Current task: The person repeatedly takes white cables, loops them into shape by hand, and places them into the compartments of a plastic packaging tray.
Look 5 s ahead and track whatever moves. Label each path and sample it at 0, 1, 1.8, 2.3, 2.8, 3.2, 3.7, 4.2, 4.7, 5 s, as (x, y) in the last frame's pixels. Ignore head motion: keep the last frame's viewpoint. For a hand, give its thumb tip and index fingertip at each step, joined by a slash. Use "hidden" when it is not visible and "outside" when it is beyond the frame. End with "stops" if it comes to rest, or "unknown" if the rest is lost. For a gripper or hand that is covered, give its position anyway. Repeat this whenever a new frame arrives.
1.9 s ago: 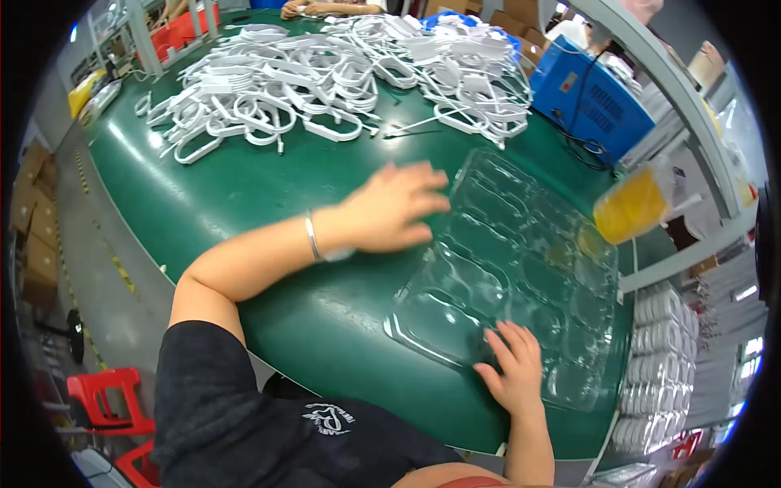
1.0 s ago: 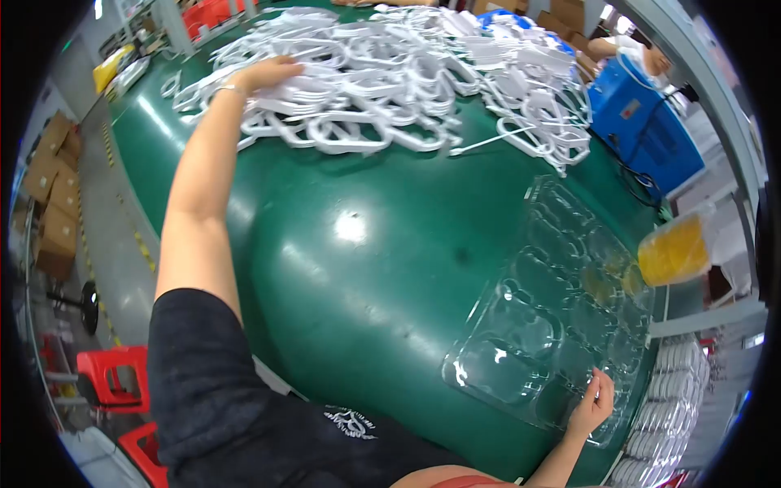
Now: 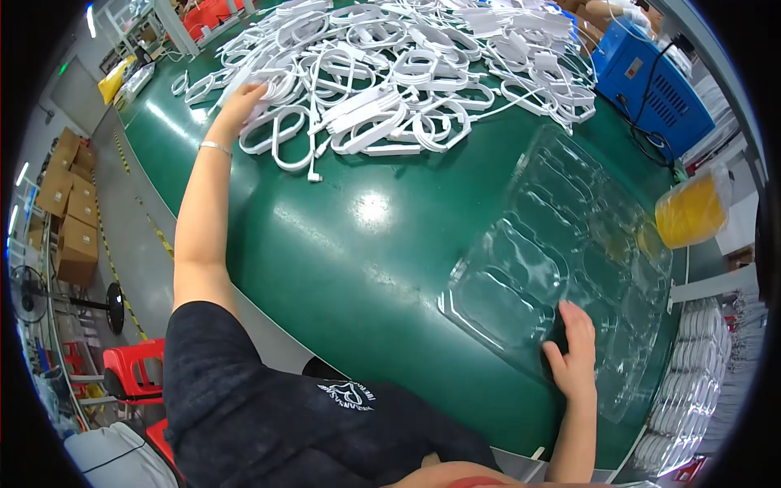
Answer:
coiled white cable: hidden (434, 113) (596, 330) (608, 306) (593, 307) (614, 344) (619, 361) (623, 344) (628, 349) (631, 353)
left hand: (266, 85)/(261, 88) (427, 113)/(431, 79) (576, 329)/(591, 325) (609, 276)/(614, 257) (623, 259)/(625, 250) (634, 329)/(637, 316) (618, 355)/(620, 361) (623, 349)/(632, 346) (628, 319)/(623, 336) (633, 328)/(627, 331)
right hand: (544, 343)/(563, 305) (598, 355)/(612, 332) (583, 359)/(614, 341) (595, 351)/(610, 342) (585, 355)/(604, 328) (594, 361)/(618, 341) (597, 378)/(609, 375) (596, 365)/(615, 356) (603, 365)/(614, 360) (605, 366)/(615, 359)

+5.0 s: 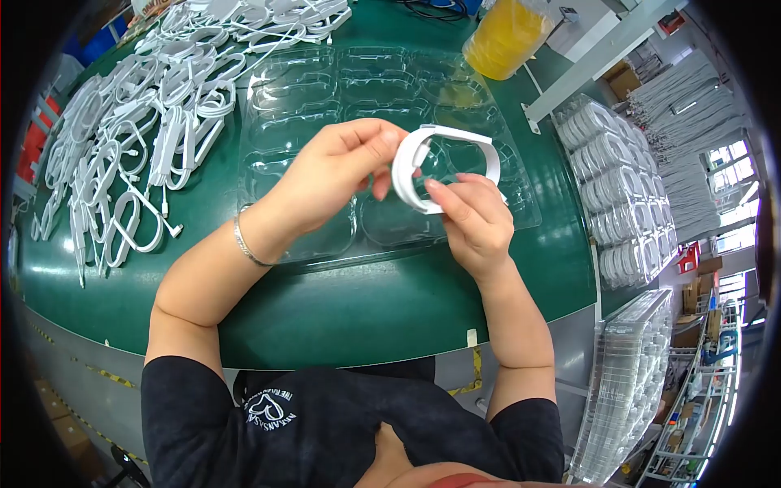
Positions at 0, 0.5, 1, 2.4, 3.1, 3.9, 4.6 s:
coiled white cable: (445, 168) (435, 132) (433, 166) (481, 189) (491, 190) (478, 188) (493, 186)
left hand: (402, 137)/(414, 149) (382, 121)/(389, 122) (393, 154)/(399, 150) (315, 256)/(354, 231) (313, 251)/(356, 226) (315, 252)/(350, 226) (129, 138)/(137, 140)
right hand: (443, 204)/(431, 187) (500, 162)/(487, 158) (479, 176)/(482, 162) (469, 188)/(469, 150) (510, 166)/(505, 159) (457, 184)/(453, 149) (463, 163)/(464, 130)

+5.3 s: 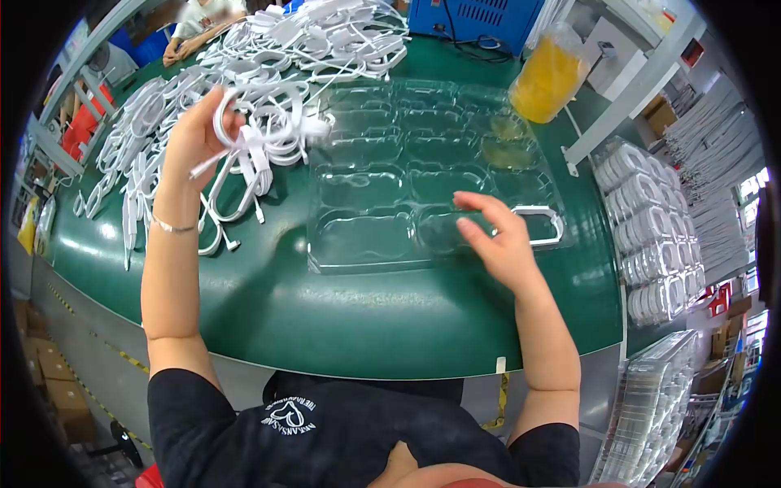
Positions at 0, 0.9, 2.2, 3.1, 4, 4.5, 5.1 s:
coiled white cable: (254, 116) (430, 172) (466, 203) (458, 209) (456, 202) (463, 231) (464, 236)
left hand: (214, 92)/(231, 100) (395, 157)/(408, 136) (426, 183)/(447, 198) (433, 179)/(425, 205) (426, 193)/(413, 196) (422, 245)/(440, 200) (426, 268)/(447, 225)
right hand: (462, 225)/(460, 197) (449, 231)/(436, 258) (460, 243)/(470, 223) (456, 247)/(437, 234) (499, 203)/(502, 186) (496, 229)/(499, 214) (475, 236)/(474, 198)

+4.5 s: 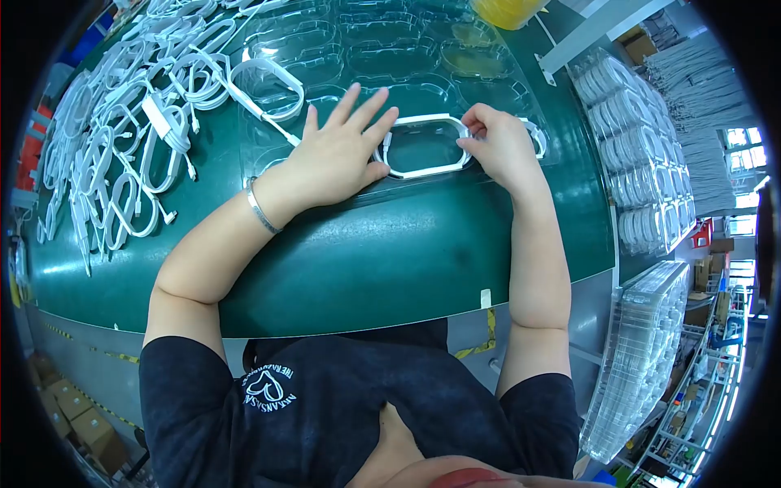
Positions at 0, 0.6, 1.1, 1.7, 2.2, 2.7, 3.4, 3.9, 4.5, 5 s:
coiled white cable: (266, 89) (266, 89) (267, 93) (367, 45) (360, 101) (428, 100) (384, 79) (332, 165) (322, 165) (311, 177)
left hand: (376, 167)/(391, 112) (384, 194)/(403, 140) (252, 127)/(274, 100) (311, 12)/outside (348, 56)/(335, 53) (365, 75)/(392, 77) (341, 65)/(335, 67) (305, 149)/(302, 147) (301, 179)/(304, 135) (305, 205)/(300, 135)
right hand: (466, 141)/(467, 123) (440, 150)/(435, 106) (432, 135)/(433, 87) (382, 152)/(412, 88) (387, 151)/(428, 63) (411, 144)/(414, 122) (420, 155)/(432, 135) (374, 162)/(360, 142) (360, 144)/(351, 132) (336, 161)/(320, 133)

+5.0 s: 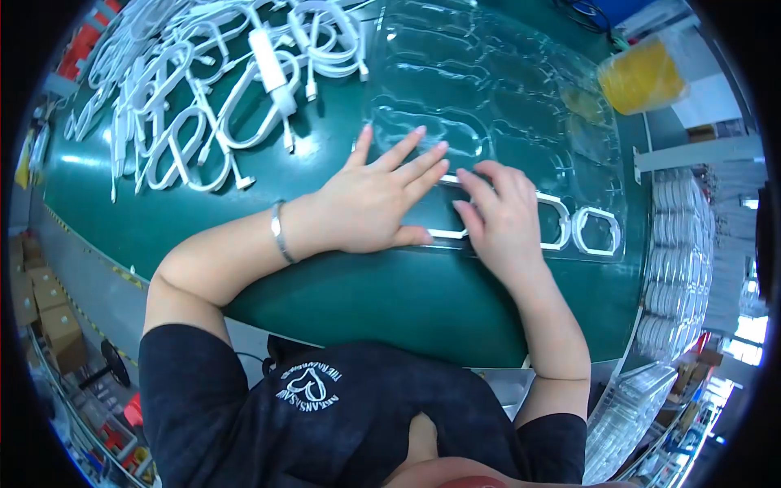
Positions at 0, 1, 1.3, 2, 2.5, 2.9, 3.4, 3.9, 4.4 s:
coiled white cable: (433, 207) (421, 193) stops
coiled white cable: (261, 95) (210, 5) (477, 174) (551, 144) (546, 181) (593, 180) (590, 193) (599, 172) (601, 162)
left hand: (423, 238)/(442, 163) outside (487, 106)/(527, 94) (545, 64)/(544, 51) (565, 109)/(551, 106) (545, 107)/(557, 133) (566, 161)/(577, 169) (552, 134)/(544, 130) (551, 132)/(538, 131)
right hand: (466, 204)/(465, 172) (540, 213)/(549, 174) (546, 216)/(584, 182) (529, 205)/(536, 173) (523, 214)/(569, 142) (565, 196)/(592, 183) (567, 218)/(574, 213) (571, 202)/(561, 190) (639, 176)/(652, 164)

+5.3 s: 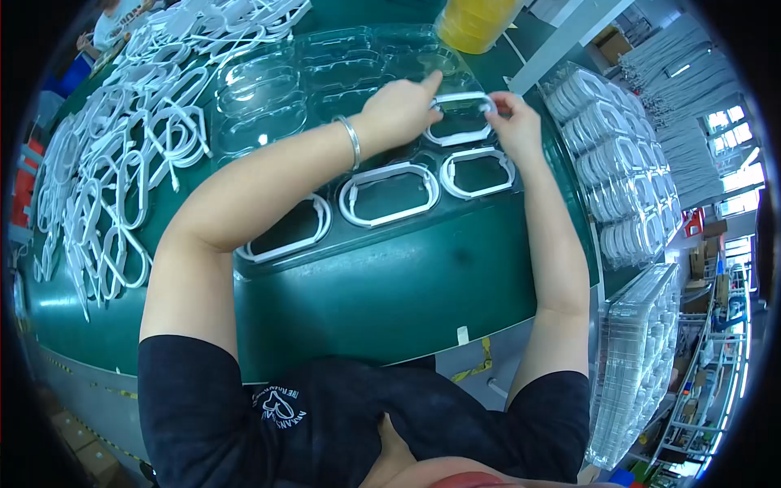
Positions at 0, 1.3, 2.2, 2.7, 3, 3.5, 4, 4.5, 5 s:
coiled white cable: (460, 118) (438, 146) stops
coiled white cable: (183, 137) (181, 139) (293, 105) (242, 154) (275, 180) (325, 129) (325, 133) (294, 117) (319, 153)
left hand: (435, 117)/(437, 78) (154, 162)/(160, 139) (264, 188)/(253, 158) (144, 109)/(183, 102) (211, 138)/(221, 125) (226, 135)/(251, 122) (245, 146)/(286, 136) (238, 131)/(242, 112) (276, 168)/(269, 142)
right hand: (488, 113)/(489, 98) (521, 155)/(517, 146) (319, 182)/(316, 180) (283, 226)/(283, 228) (275, 224)/(269, 154) (309, 177)/(303, 145) (322, 186)/(292, 171) (347, 150)/(354, 137) (352, 144)/(351, 121)

